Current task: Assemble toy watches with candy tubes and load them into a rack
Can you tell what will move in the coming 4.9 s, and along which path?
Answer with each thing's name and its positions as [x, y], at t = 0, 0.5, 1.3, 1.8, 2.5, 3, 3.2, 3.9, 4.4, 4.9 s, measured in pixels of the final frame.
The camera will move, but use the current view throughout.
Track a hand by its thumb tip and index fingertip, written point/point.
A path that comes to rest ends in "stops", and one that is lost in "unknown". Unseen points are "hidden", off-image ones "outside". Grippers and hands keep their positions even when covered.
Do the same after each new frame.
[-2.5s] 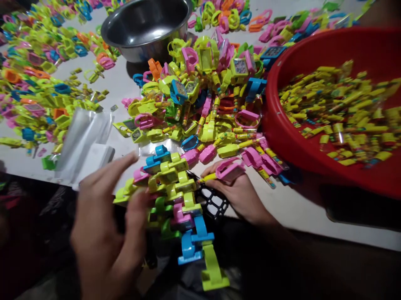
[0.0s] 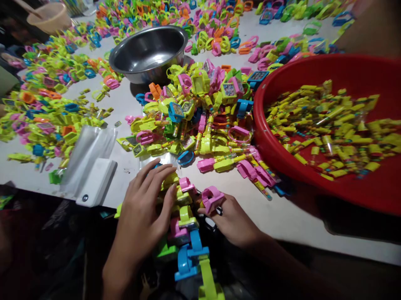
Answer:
black rack loaded with toy watches: [172, 218] [171, 220] [176, 215] [176, 204] [170, 211] [171, 213] [169, 213] [165, 197] stops
pink toy watch with candy tube: [186, 185] [185, 186] [191, 186] [187, 176] [187, 182] [183, 181] [182, 179] [173, 166] [172, 169] [172, 171]
pink toy watch with candy tube: [212, 198] [204, 207] [199, 205] [197, 195] [195, 202] [191, 195] [189, 192] [183, 182] [182, 186] [182, 188]
pink toy watch with candy tube: [246, 170] [246, 170] [234, 187] [221, 209] [208, 223] [203, 220] [201, 219] [192, 202] [190, 205] [190, 209]
yellow toy watch with candy tube: [224, 165] [224, 165] [224, 165] [224, 165] [224, 165] [224, 165] [224, 165] [238, 161] [225, 214] [207, 228]
left hand: [174, 187]/[178, 171] [173, 188]/[178, 172] [186, 213]/[199, 195] [188, 201]/[196, 188] [185, 207]/[194, 193] [203, 234]/[206, 206] [201, 228]/[207, 208] [187, 238]/[189, 201] [205, 255]/[195, 223] [205, 261]/[191, 229]
right hand: [207, 209]/[201, 209] [212, 221]/[196, 211] [247, 197]/[245, 190] [210, 214]/[207, 211] [211, 219]/[202, 218] [211, 224]/[198, 216] [209, 218]/[195, 215] [241, 175]/[232, 175] [205, 222]/[208, 217] [216, 234]/[196, 223]

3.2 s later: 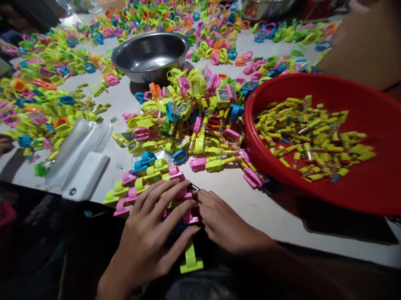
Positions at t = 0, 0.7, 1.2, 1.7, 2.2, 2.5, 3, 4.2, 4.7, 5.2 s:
black rack loaded with toy watches: [160, 204] [158, 186] [155, 189] [154, 193] [154, 191] [159, 191] [160, 195] [154, 204] [156, 200] [159, 200]
pink toy watch with candy tube: [175, 172] [168, 157] [166, 163] [166, 164] [164, 162] [168, 159] hidden hidden hidden hidden
pink toy watch with candy tube: [181, 183] [176, 173] [175, 179] [174, 182] [173, 176] [176, 176] [178, 185] hidden hidden hidden
pink toy watch with candy tube: [190, 213] [183, 191] [181, 197] [181, 200] [181, 193] [183, 193] [185, 207] [183, 209] [184, 206] [186, 206]
yellow toy watch with candy tube: [214, 164] [229, 160] [214, 209] [196, 223] [194, 215] [195, 214] [194, 228] [192, 234] [194, 230] [197, 230]
pink toy watch with candy tube: [198, 164] [198, 164] [198, 164] [198, 164] [198, 164] [197, 162] [199, 175] [175, 176] [180, 174] [186, 174]
blue toy watch with candy tube: [180, 157] [180, 157] [180, 157] [180, 157] [180, 157] [180, 157] [180, 157] [180, 159] [226, 168] [220, 188]
left hand: [190, 219]/[196, 200] [176, 225]/[181, 190] [192, 244]/[184, 214] [192, 249]/[181, 220] [164, 225]/[165, 195] [174, 179]/[172, 155] [176, 194]/[174, 162] [176, 192]/[173, 162] [175, 188]/[174, 161] [176, 187]/[176, 160]
right hand: [199, 213]/[185, 209] [231, 173]/[223, 172] [195, 217]/[198, 212] [205, 229]/[186, 218] [210, 178]/[200, 169] [207, 173]/[202, 174] [195, 186]/[189, 187] [182, 163]/[174, 154] [213, 174]/[226, 163] [205, 195]/[203, 187]

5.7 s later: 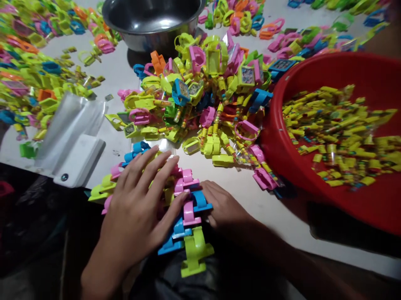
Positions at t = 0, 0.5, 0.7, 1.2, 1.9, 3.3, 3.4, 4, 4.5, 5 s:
black rack loaded with toy watches: [157, 202] [155, 204] [156, 204] [158, 202] [157, 203] [159, 203] [158, 203] [158, 203] [163, 212] [172, 220]
pink toy watch with candy tube: [190, 214] [189, 215] [190, 215] [190, 214] [190, 214] [190, 216] [189, 215] [189, 214] [192, 229] [199, 245]
yellow toy watch with candy tube: [201, 243] [201, 244] [202, 245] [203, 244] [202, 244] [203, 244] [202, 243] [201, 243] [202, 265] [207, 285]
pink toy watch with candy tube: [189, 179] [188, 179] [190, 179] [189, 177] [190, 178] [190, 179] [189, 177] [192, 179] [197, 191] [203, 193]
blue toy watch with candy tube: [200, 201] [198, 200] [199, 200] [198, 199] [199, 199] [199, 201] [198, 200] [197, 201] [201, 216] [209, 231]
yellow toy watch with candy tube: hidden hidden hidden [281, 171] [230, 195] [211, 230] [210, 228] [209, 228] [213, 248] [220, 267]
yellow toy watch with candy tube: [222, 160] [222, 160] [222, 160] [222, 160] [222, 160] [248, 182] [234, 181] [208, 187] [212, 203] [221, 218]
left hand: [181, 191]/[179, 158] [180, 190]/[180, 158] [178, 190]/[180, 158] [176, 189]/[178, 158] [179, 189]/[180, 157] [178, 191]/[183, 159] [177, 190]/[184, 158] [176, 192]/[192, 168] [179, 198]/[198, 181] [189, 208]/[207, 195]
right hand: [204, 206]/[195, 205] [238, 170]/[229, 154] [239, 165]/[229, 152] [251, 180]/[245, 178] [206, 202]/[209, 197] [226, 186]/[225, 185] [213, 186]/[212, 184] [209, 197]/[197, 194] [214, 205]/[201, 200] [223, 218]/[208, 214]

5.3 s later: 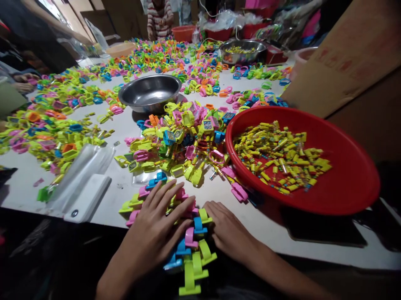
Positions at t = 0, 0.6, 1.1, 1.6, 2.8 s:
black rack loaded with toy watches: [169, 223] [166, 226] [162, 223] [158, 221] [165, 213]
pink toy watch with candy tube: [190, 238] [192, 234] [187, 228] [187, 229] [187, 232]
yellow toy watch with candy tube: [199, 266] [200, 260] [194, 251] [194, 252] [194, 258]
blue toy watch with candy tube: [199, 227] [201, 223] [195, 218] [196, 219] [196, 222]
yellow toy watch with candy tube: [207, 253] [207, 248] [202, 240] [202, 242] [201, 248]
yellow toy watch with candy tube: [205, 217] [206, 214] [201, 209] [202, 211] [201, 214]
pink toy watch with candy tube: [229, 172] [229, 172] [228, 195] [230, 242] [212, 231]
pink toy watch with candy tube: [239, 193] [248, 194] [228, 238] hidden hidden
left hand: [184, 219]/[195, 200] [184, 215]/[195, 195] [180, 210]/[191, 192] [181, 209]/[192, 193] [185, 214]/[192, 197]
right hand: [215, 225]/[202, 220] [227, 194]/[232, 181] [226, 213]/[224, 216] [218, 236]/[212, 233] [214, 248]/[199, 230]

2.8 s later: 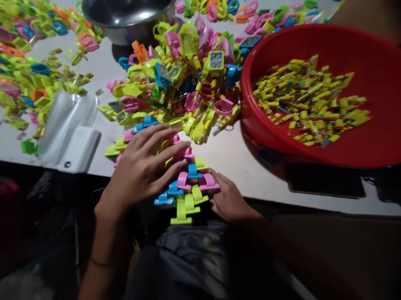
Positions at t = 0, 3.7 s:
black rack loaded with toy watches: [162, 167] [166, 152]
left hand: [182, 164]/[191, 146] [212, 204]/[210, 197]

